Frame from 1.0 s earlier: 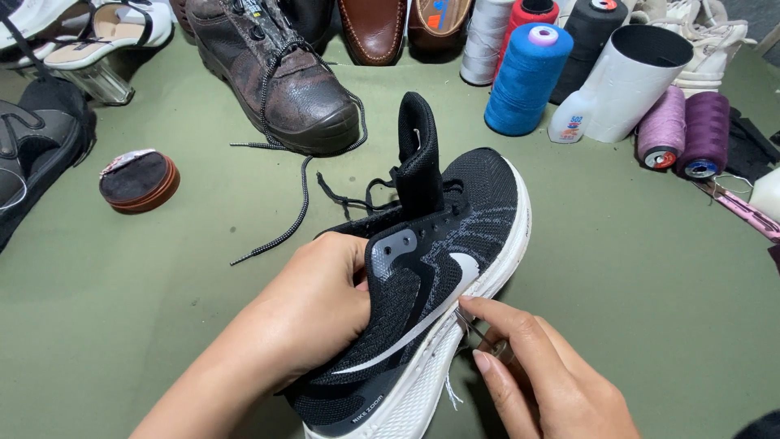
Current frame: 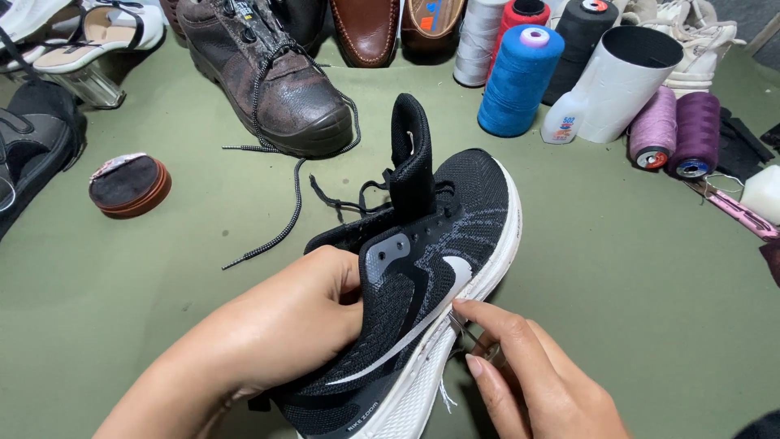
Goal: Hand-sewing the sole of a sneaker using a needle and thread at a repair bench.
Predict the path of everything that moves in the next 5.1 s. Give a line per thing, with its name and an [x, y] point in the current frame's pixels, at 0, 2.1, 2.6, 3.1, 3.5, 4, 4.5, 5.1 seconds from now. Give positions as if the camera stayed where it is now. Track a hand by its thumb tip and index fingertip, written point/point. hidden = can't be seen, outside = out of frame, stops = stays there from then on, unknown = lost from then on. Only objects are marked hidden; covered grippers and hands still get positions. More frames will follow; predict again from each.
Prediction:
black Nike sneaker with white sole: [412, 295] [398, 292] [403, 292] [382, 275] [401, 234] [433, 260] [430, 254] [435, 262]
wooden-handled sewing awl: [490, 351] hidden hidden hidden [489, 319] hidden hidden hidden
white sewing thread: [445, 388] [342, 362] [340, 368] [301, 309] [450, 323] [448, 327] [449, 319] [455, 331]
left hand: [375, 321]/[384, 344] [374, 357]/[383, 368] [378, 358]/[383, 379] [352, 349]/[357, 358] [404, 272]/[335, 286] [434, 308]/[386, 299] [434, 300]/[379, 298] [440, 310]/[397, 299]

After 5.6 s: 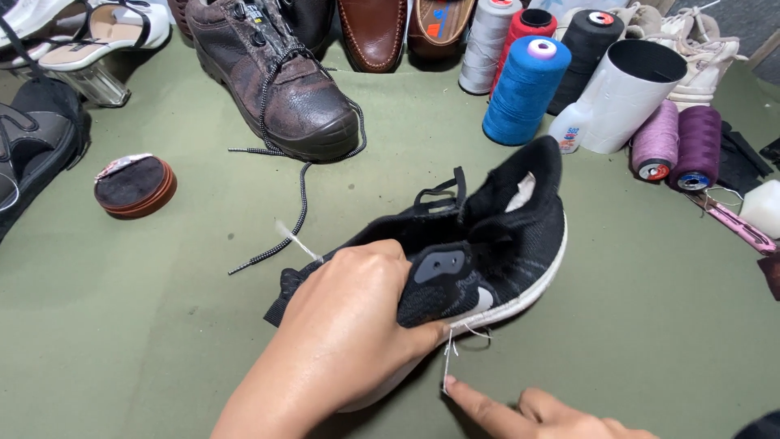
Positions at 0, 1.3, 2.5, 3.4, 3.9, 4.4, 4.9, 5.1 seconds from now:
black Nike sneaker with white sole: [439, 278] [418, 274] [417, 273] [407, 277] [405, 276] [371, 262] [373, 290] [365, 294]
wooden-handled sewing awl: hidden [534, 367] [535, 347] [526, 335] [527, 337] [525, 432] [582, 339] [582, 339]
white sewing thread: [450, 354] [477, 318] [477, 300] [467, 303] [470, 302] [427, 283] [408, 256] [398, 258]
left hand: [443, 323]/[394, 310] [436, 295]/[396, 317] [437, 292]/[393, 316] [431, 291]/[393, 314] [428, 289]/[385, 303] [388, 264]/[372, 247] [415, 277]/[390, 299] [400, 269]/[379, 311]
right hand: [509, 399]/[451, 328] [538, 375]/[502, 311] [522, 353]/[501, 313] [525, 345]/[498, 315] [516, 343]/[492, 316] [517, 418]/[469, 420] [512, 334]/[488, 334] [429, 303]/[413, 306]

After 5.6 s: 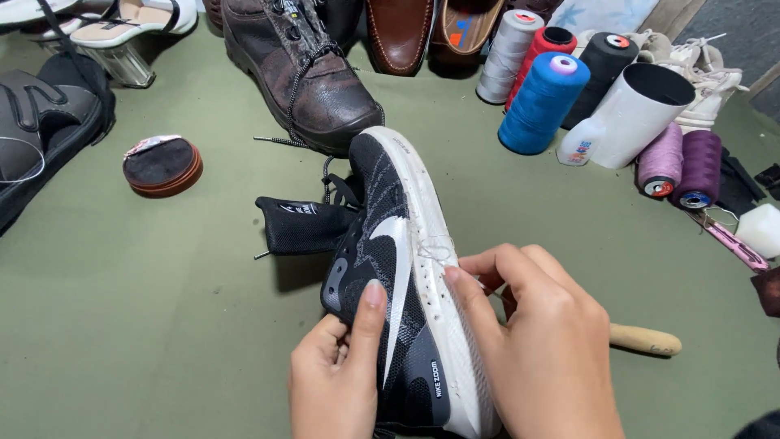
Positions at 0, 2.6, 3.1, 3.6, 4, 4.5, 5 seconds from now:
black Nike sneaker with white sole: [402, 283] [385, 288] [392, 286] [398, 287] [404, 278] [412, 285] [401, 298]
white sewing thread: [439, 259] [425, 302] [431, 308] [438, 301] [443, 295] [449, 321] [444, 378]
right hand: [463, 266]/[459, 278] [445, 311]/[438, 319] [449, 317]/[437, 319] [463, 318]/[447, 283] [473, 329]/[449, 298] [475, 376]/[435, 366] [549, 395]/[530, 358]

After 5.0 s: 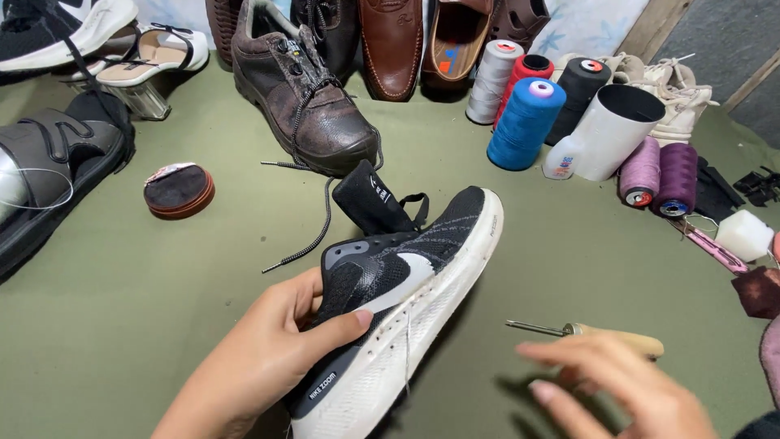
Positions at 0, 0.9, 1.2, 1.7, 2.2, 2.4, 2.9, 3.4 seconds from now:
black Nike sneaker with white sole: [392, 305] [408, 311] [409, 311] [412, 313] [413, 313] [416, 314] [412, 313] [395, 283]
wooden-handled sewing awl: [585, 334] [551, 406] [528, 406] [522, 405] [517, 406] [509, 414] [519, 408] [505, 385]
white sewing thread: [408, 348] [408, 348] [408, 348] [408, 348] [408, 348] [408, 348] [408, 348] [334, 307]
left hand: [372, 316]/[387, 291] [402, 344]/[403, 303] [407, 347]/[403, 297] [407, 348]/[403, 298] [410, 352]/[402, 308] [413, 354]/[404, 309] [415, 351]/[385, 301] [420, 330]/[373, 361]
right hand: [536, 396]/[518, 361] outside/[547, 418] [535, 435]/outside [522, 420]/outside [509, 416]/[573, 434] [526, 436]/[541, 423] [532, 431]/[515, 402] [513, 395]/[501, 386]

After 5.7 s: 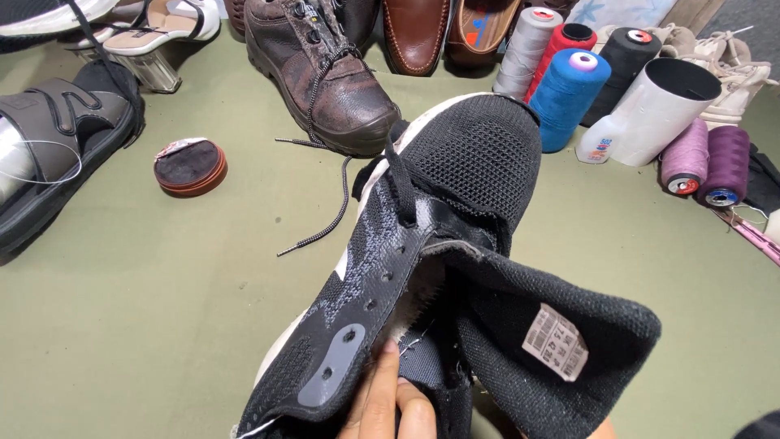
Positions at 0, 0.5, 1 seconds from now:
white sewing thread: [406, 348] [366, 371] [357, 378]
left hand: [392, 377]/[400, 397] [405, 376]/[413, 385] [407, 383]/[421, 388]

